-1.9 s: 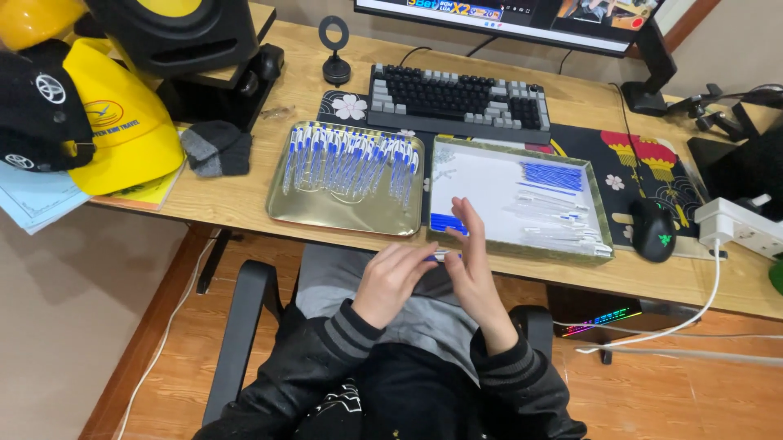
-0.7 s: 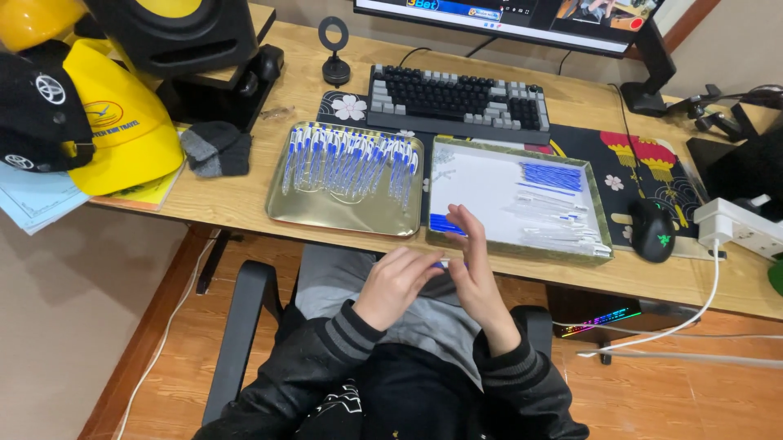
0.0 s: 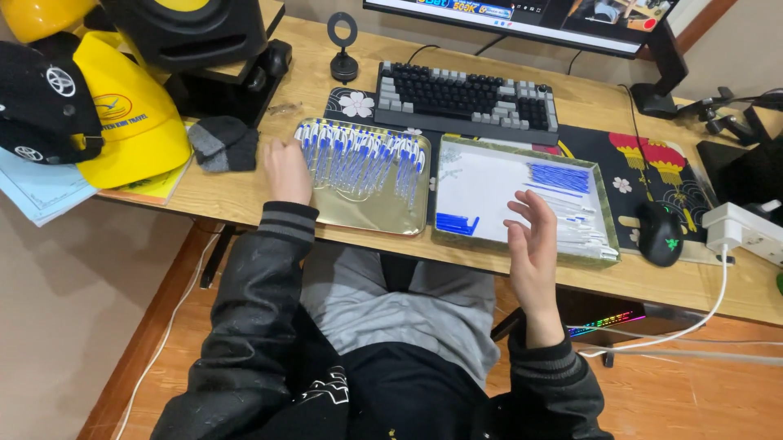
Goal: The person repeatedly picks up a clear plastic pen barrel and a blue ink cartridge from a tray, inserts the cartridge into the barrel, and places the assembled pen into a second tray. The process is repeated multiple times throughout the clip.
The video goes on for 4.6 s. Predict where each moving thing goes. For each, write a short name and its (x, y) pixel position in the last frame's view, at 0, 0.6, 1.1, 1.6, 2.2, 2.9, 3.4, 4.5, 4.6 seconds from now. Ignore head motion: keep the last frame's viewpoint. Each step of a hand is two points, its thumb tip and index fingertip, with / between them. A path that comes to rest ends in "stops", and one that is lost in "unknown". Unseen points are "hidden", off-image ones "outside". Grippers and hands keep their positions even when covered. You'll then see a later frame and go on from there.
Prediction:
left hand: (297, 155)/(299, 149) (337, 177)/(335, 165) (363, 205)/(363, 204) (366, 205)/(366, 205) (366, 205)/(366, 206) (367, 206)/(365, 207) (366, 206)/(366, 207) (374, 212)/(372, 212) (386, 219)/(384, 216)
right hand: (515, 228)/(530, 192) (610, 194)/(596, 196) (586, 206)/(578, 202) (569, 209)/(560, 203) (538, 217)/(532, 217) (528, 219)/(520, 215) (524, 222)/(516, 218) (515, 228)/(506, 223) (496, 227)/(488, 224)

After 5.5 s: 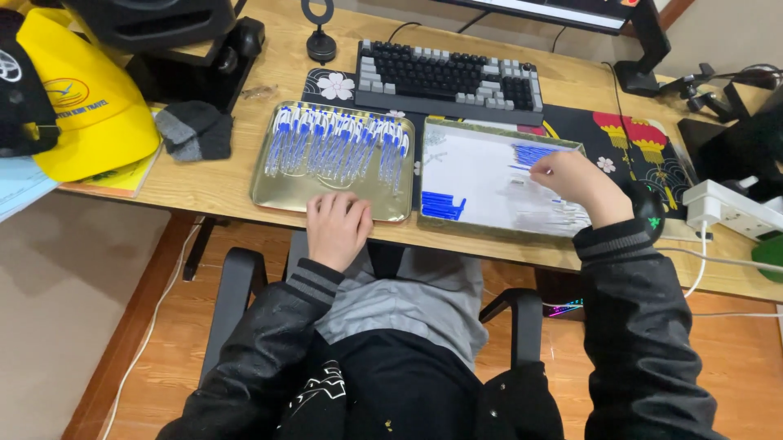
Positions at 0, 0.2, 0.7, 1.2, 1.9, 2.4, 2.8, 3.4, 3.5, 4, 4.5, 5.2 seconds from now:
clear pen barrel with white clip: hidden hidden hidden (448, 192) (369, 191) (358, 212) (382, 222) (396, 243) (399, 243) (402, 244) (399, 233) (403, 235)
left hand: (368, 208)/(365, 207) (367, 209)/(364, 209) (367, 209)/(364, 209) (416, 214)/(413, 188) (355, 199)/(350, 180) (364, 206)/(364, 192) (394, 227)/(390, 209) (412, 245)/(411, 231) (414, 246)/(413, 233) (418, 246)/(417, 234) (413, 238)/(410, 222) (415, 238)/(416, 225)
right hand: (532, 175)/(532, 174) (532, 178)/(533, 172) (549, 182)/(545, 177) (441, 201)/(449, 187) (439, 165)/(436, 158) (450, 168)/(442, 159) (466, 159)/(455, 151) (437, 238)/(432, 227) (432, 244)/(427, 233) (424, 244)/(423, 223) (471, 200)/(466, 199) (467, 213)/(467, 207)

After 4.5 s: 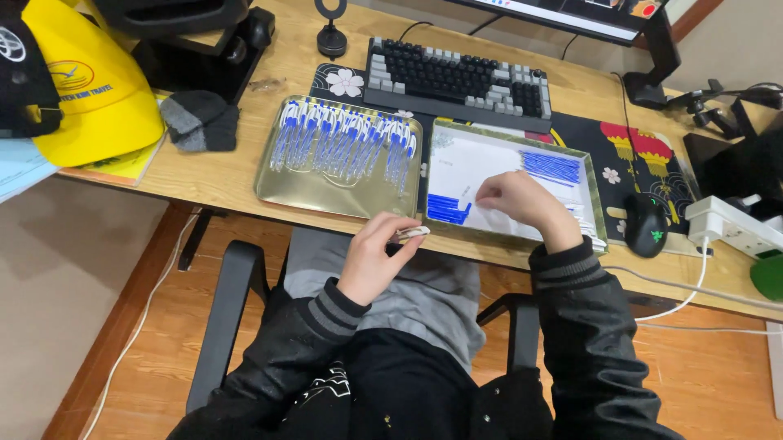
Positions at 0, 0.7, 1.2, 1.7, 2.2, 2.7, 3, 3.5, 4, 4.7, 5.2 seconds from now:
clear pen barrel with white clip: (407, 233) (412, 235) (412, 235) (415, 240) (406, 234) (415, 257) (415, 263) (414, 253) (409, 249) (399, 245) (411, 253)
thin blue ink cartridge: hidden hidden hidden hidden (563, 128) (489, 251) (483, 246) (447, 244) hidden hidden hidden
short blue pen plunger: hidden hidden hidden hidden hidden hidden hidden (462, 213) (462, 212) (449, 186) (449, 244)
left hand: (422, 239)/(419, 223) (423, 239)/(425, 225) (425, 240)/(426, 226) (427, 244)/(426, 231) (418, 237)/(429, 224) (437, 260)/(442, 245) (437, 261)/(444, 256) (433, 255)/(436, 247) (428, 248)/(434, 242) (420, 241)/(427, 233) (430, 250)/(437, 240)
right hand: (480, 203)/(474, 201) (475, 215)/(475, 210) (552, 179)/(551, 178) (554, 180)/(558, 176) (558, 160)/(567, 126) (494, 249)/(487, 241) (503, 240)/(513, 223) (446, 252)/(445, 240) (453, 202)/(450, 198) (459, 205)/(450, 191) (440, 249)/(439, 247)

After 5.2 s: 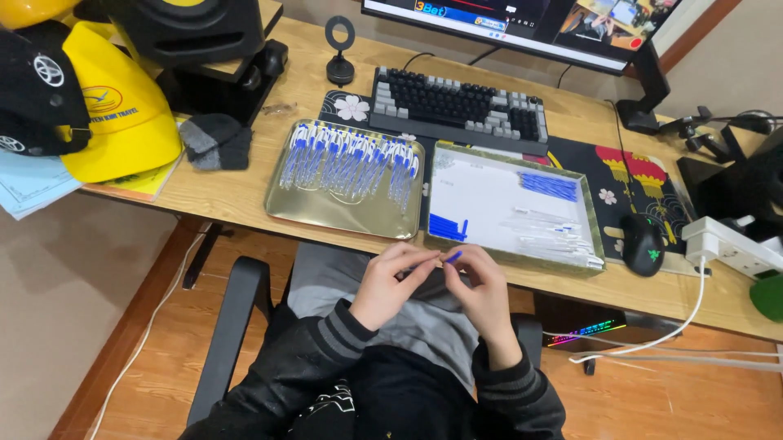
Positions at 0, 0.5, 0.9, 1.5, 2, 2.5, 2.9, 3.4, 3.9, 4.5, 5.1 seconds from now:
clear pen barrel with white clip: (416, 266) (416, 267) (420, 268) (424, 270) (430, 266) (441, 280) (443, 289) (301, 136) hidden hidden hidden
short blue pen plunger: (453, 258) (452, 264) (449, 264) (439, 268) (453, 268) (472, 285) hidden hidden hidden hidden hidden
clear pen barrel with white clip: hidden hidden hidden hidden hidden hidden hidden hidden hidden (546, 211) (394, 208)
left hand: (434, 264)/(440, 255) (436, 267)/(439, 258) (434, 268)/(436, 261) (436, 275)/(439, 257) (432, 271)/(440, 259) (445, 285)/(452, 273) (452, 294)/(458, 284) (299, 154)/(297, 134) (330, 158)/(308, 145) (346, 159)/(339, 147) (390, 219)/(390, 208)
right hand: (444, 264)/(443, 262) (448, 265)/(447, 260) (457, 265)/(451, 253) (437, 271)/(438, 266) (480, 262)/(485, 230) (491, 298)/(517, 232) (482, 298)/(505, 229) (534, 252)/(565, 222) (536, 229)/(534, 222) (542, 225)/(540, 218) (465, 191)/(458, 183)

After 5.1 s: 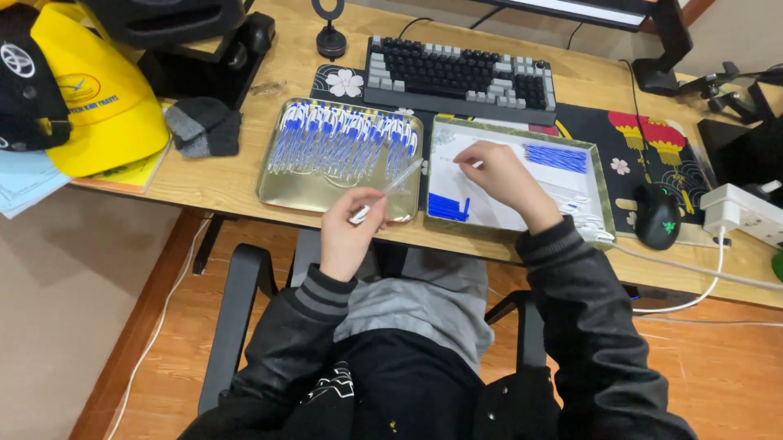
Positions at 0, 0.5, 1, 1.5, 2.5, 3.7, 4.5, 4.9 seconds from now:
clear pen barrel with white clip: (387, 192) (381, 224) (401, 239) (397, 238) (399, 237) (404, 249) (412, 251) (410, 252)
thin blue ink cartridge: hidden hidden hidden hidden hidden (489, 223) (447, 238) hidden
left hand: (383, 203)/(383, 191) (386, 221)/(386, 183) (417, 239)/(422, 231) (412, 236)/(419, 228) (418, 234)/(423, 234) (424, 244)/(430, 239) (432, 249)/(438, 242) (432, 250)/(440, 244)
right hand: (464, 169)/(457, 161) (450, 166)/(438, 154) (422, 236)/(416, 230) (419, 228)/(414, 224) (566, 179)/(562, 177) (481, 243)/(468, 229) (453, 247)/(444, 217) (457, 200)/(455, 195)

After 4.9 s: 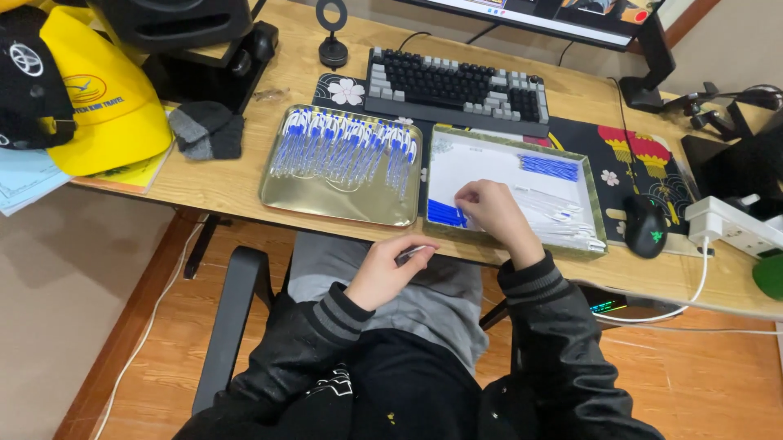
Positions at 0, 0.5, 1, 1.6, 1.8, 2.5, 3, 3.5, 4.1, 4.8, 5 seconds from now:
clear pen barrel with white clip: (412, 251) (412, 253) (412, 253) (420, 260) (421, 260) (420, 260) (430, 262) (424, 254) (423, 260) (428, 258) (434, 253)
short blue pen plunger: (461, 215) (459, 206) (468, 208) (451, 255) (452, 254) (447, 257) (455, 253) (447, 247) (440, 253) (449, 248) (453, 246)
left hand: (434, 249)/(442, 243) (433, 251)/(440, 245) (434, 249)/(442, 245) (438, 256)/(447, 252) stops
right hand: (457, 203)/(455, 198) (459, 210)/(454, 200) (477, 202)/(481, 189) (464, 246)/(468, 247) (465, 246)/(469, 249) (460, 257)/(463, 253) (470, 246)/(473, 244) (460, 249)/(462, 239) (445, 255)/(448, 245) (442, 258)/(441, 249) (458, 249)/(453, 238)

